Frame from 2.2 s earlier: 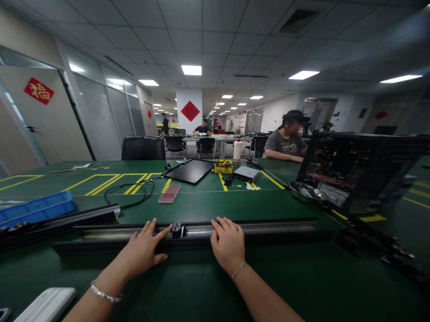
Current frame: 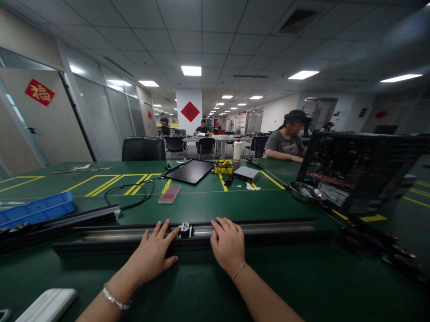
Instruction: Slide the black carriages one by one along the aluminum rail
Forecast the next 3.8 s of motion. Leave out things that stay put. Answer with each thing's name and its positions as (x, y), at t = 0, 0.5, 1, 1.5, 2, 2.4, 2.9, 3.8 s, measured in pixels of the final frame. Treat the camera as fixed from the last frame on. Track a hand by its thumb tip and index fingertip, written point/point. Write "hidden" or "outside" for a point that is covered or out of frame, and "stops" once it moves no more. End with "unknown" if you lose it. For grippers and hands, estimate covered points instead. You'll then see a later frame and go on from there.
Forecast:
small black carriage with silver top: (185, 230) (185, 230) (187, 230) (189, 230) (190, 229) (190, 230) (192, 230) (194, 229)
right hand: (215, 231)/(211, 222) (215, 230)/(211, 222) (215, 231)/(211, 222) (209, 234)/(205, 223) (199, 249)/(194, 235) (202, 248)/(194, 235) (205, 245)/(195, 236) (206, 246)/(197, 235)

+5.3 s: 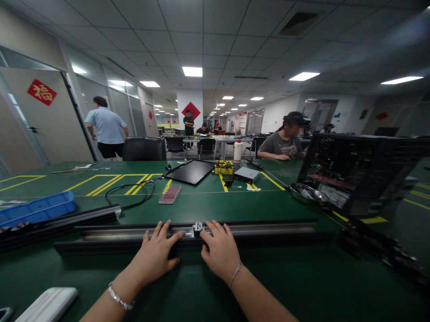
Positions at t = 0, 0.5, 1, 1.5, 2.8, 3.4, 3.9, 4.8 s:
small black carriage with silver top: (198, 229) (199, 229) (201, 229) (204, 229) (206, 229) (208, 229) (211, 229) (213, 229)
right hand: (204, 246)/(200, 237) (205, 245)/(200, 237) (207, 244)/(202, 238) (206, 241)/(204, 237) (209, 235)/(206, 236) (211, 234)/(209, 236) (212, 232)/(215, 236) (213, 232)/(211, 223)

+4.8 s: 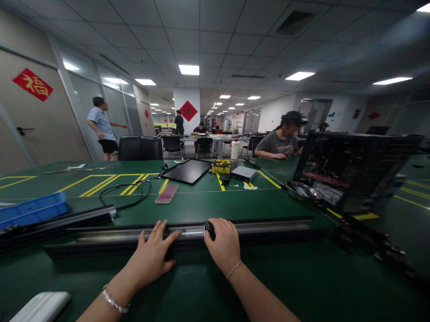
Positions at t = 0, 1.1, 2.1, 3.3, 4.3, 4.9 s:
small black carriage with silver top: (210, 228) (212, 227) (216, 227) (220, 226) stops
left hand: (169, 259)/(179, 232) (169, 260)/(179, 233) (177, 243)/(172, 223) stops
right hand: (209, 231)/(208, 222) (212, 229)/(211, 224) (214, 227)/(214, 225) (219, 226)/(218, 225) (220, 225)/(220, 224) (221, 225)/(222, 224)

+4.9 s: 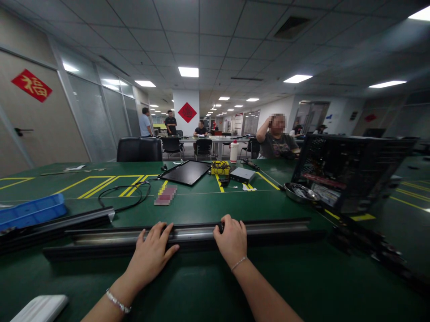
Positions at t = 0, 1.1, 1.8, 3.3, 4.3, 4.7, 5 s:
small black carriage with silver top: (221, 227) (224, 227) (227, 226) (229, 225) stops
right hand: (220, 226)/(221, 225) (223, 228)/(223, 224) (223, 227)/(227, 222) (227, 227)/(231, 218) stops

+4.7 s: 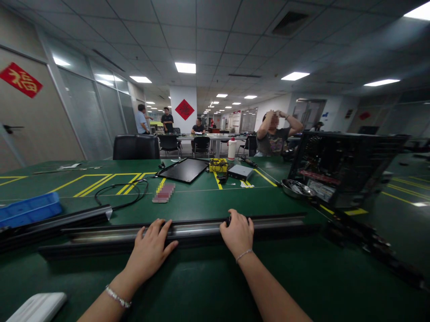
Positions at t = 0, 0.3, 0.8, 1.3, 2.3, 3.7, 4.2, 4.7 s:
right hand: (227, 223)/(229, 213) (227, 223)/(229, 213) (229, 223)/(232, 210) (229, 222)/(232, 211) (231, 222)/(232, 211) (231, 222)/(233, 211) (231, 222)/(234, 211) (232, 223)/(236, 218)

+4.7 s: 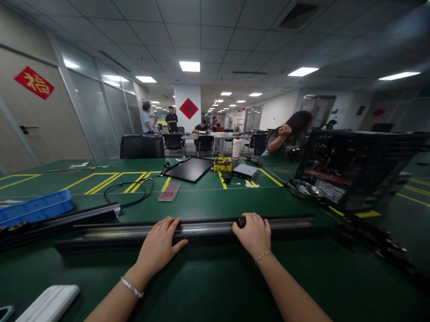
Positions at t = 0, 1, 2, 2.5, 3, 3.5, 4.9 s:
right hand: (237, 223)/(242, 218) (239, 223)/(241, 219) (242, 223)/(243, 215) (242, 223)/(244, 213) (243, 223)/(244, 213) (245, 223)/(245, 213) (246, 223)/(246, 212)

